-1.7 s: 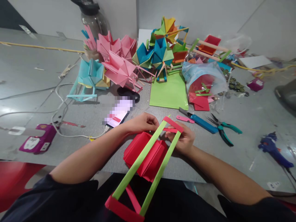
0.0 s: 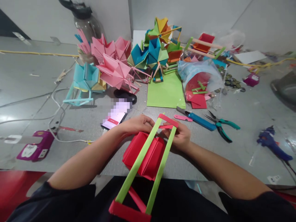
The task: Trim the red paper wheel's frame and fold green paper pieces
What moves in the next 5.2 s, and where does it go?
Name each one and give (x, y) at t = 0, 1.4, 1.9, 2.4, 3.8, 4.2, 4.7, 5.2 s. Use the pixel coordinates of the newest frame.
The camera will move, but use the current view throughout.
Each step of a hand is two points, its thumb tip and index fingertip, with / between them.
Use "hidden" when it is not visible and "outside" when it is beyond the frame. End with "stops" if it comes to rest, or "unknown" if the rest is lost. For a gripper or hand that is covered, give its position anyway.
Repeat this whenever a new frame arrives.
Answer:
red paper wheel with red and green frame: (144, 157) (160, 137) (165, 131) (163, 131) (162, 161) (160, 156) (160, 146) (160, 140)
blue utility knife: (198, 120) (198, 120) (202, 114) hidden (221, 111) (224, 109) (244, 109) (233, 110)
green paper stick offcut: hidden (136, 113) (156, 102) (160, 91) (165, 100) (165, 97) (160, 95) (161, 97)
left hand: (159, 134)/(158, 131) (152, 127)/(149, 127) (165, 120)/(163, 124) (172, 113)/(162, 117) (168, 131)/(162, 138) (169, 131)/(157, 136) (168, 131)/(158, 129) (171, 133)/(157, 130)
right hand: (161, 129)/(161, 130) (197, 124)/(199, 115) (201, 119)/(200, 117) (269, 101)/(259, 100) (210, 128)/(209, 116) (206, 126)/(209, 111) (218, 126)/(221, 108) (216, 125)/(215, 110)

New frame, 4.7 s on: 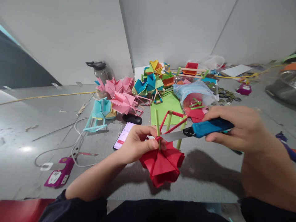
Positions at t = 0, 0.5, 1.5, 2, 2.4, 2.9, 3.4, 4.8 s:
red paper wheel with red and green frame: (162, 159) (161, 154) (162, 166) (161, 172) (161, 177) (160, 180) (159, 175) (164, 172)
blue utility knife: (203, 129) (200, 129) (192, 136) (196, 131) (196, 132) (194, 133) (192, 134) (191, 131)
green paper stick offcut: (157, 121) (158, 122) (163, 130) (159, 124) (162, 122) (163, 125) (156, 127) (163, 122)
left hand: (163, 147)/(160, 146) (166, 148)/(160, 147) (172, 162)/(161, 157) (169, 152)/(161, 155) (169, 153)/(160, 157) (171, 157)/(158, 159) (168, 158)/(158, 163) (171, 146)/(163, 151)
right hand: (203, 139)/(205, 125) (201, 139)/(202, 126) (192, 150)/(193, 134) (194, 143)/(197, 131) (195, 144)/(198, 131) unknown

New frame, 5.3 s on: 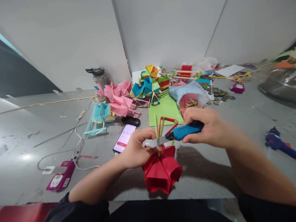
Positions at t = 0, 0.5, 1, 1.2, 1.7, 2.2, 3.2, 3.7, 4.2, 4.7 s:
red paper wheel with red and green frame: (161, 166) (161, 167) (161, 166) (157, 174) (160, 165) (157, 167) (156, 151) (164, 157) (158, 157) (158, 155)
blue utility knife: (182, 132) (180, 135) (180, 137) (183, 135) (180, 136) (184, 133) (189, 118) (183, 110) (200, 107) (215, 86)
green paper stick offcut: (157, 126) (159, 126) (159, 128) (166, 128) (160, 129) (161, 130) (164, 123) (173, 133) (175, 127) (192, 108)
left hand: (167, 148)/(158, 154) (161, 149)/(157, 155) (162, 150)/(157, 156) (162, 151)/(157, 157) (164, 150)/(156, 156) (163, 150)/(155, 156) (158, 137)/(157, 143) (165, 146)/(166, 151) (161, 138)/(163, 143) (159, 139)/(161, 144)
right hand: (178, 142)/(190, 131) (175, 146)/(188, 132) (176, 147)/(188, 133) (183, 145)/(193, 132) (177, 149)/(189, 134) (183, 143)/(191, 129) (179, 138)/(187, 125) (169, 123)/(176, 131) (179, 117)/(179, 125) (195, 97)/(203, 100)

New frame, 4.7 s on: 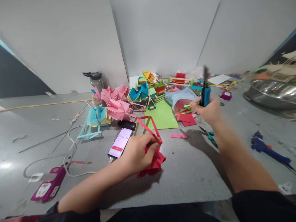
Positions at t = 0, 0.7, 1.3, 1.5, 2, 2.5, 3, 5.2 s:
blue utility knife: (205, 94) (198, 101) (187, 126) (185, 128) (188, 133) (188, 133) (188, 134) (184, 130)
left hand: (155, 142)/(157, 148) (154, 141)/(155, 147) (151, 140)/(152, 147) (150, 140)/(152, 146) (149, 141)/(150, 148) (148, 141)/(150, 148) (152, 145)/(153, 151) unknown
right hand: (189, 103)/(196, 105) (189, 104)/(196, 108) (183, 136)/(178, 128) (183, 137)/(178, 128) (186, 141)/(182, 133) (186, 142)/(182, 134) (187, 144)/(182, 136) (179, 133)/(185, 135)

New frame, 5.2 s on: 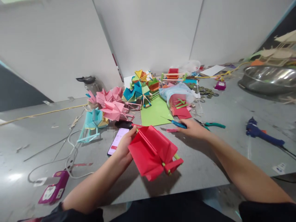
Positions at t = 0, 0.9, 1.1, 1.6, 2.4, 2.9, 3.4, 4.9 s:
red paper wheel with red and green frame: hidden (158, 145) (159, 144) (161, 144) (160, 145) (161, 144) (156, 141) (160, 137)
right hand: (174, 127)/(180, 129) (179, 156)/(179, 148) (175, 150)/(175, 146) (177, 143)/(175, 144) (169, 136)/(175, 137) (169, 137)/(177, 137) (185, 137)/(176, 136) (175, 129)/(176, 132)

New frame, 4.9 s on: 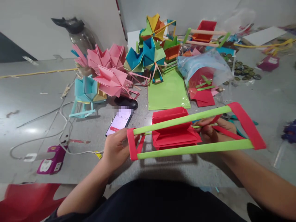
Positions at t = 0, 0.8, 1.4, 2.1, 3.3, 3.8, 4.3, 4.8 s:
red paper wheel with red and green frame: (175, 131) (176, 134) (177, 137) (178, 136) (175, 138) (168, 142) (167, 138) (167, 139)
left hand: (140, 137)/(140, 141) (140, 138)/(139, 142) (138, 139)/(136, 146) (141, 141)/(137, 144) (143, 142)/(139, 141) (143, 138)/(138, 138) (139, 136)/(138, 135) (141, 135)/(138, 135)
right hand: (202, 125)/(198, 127) (206, 128)/(203, 128) (207, 131)/(205, 129) (209, 130)/(206, 128) (200, 130)/(201, 131) (196, 147)/(198, 139) (192, 134)/(193, 137) (191, 135)/(192, 138)

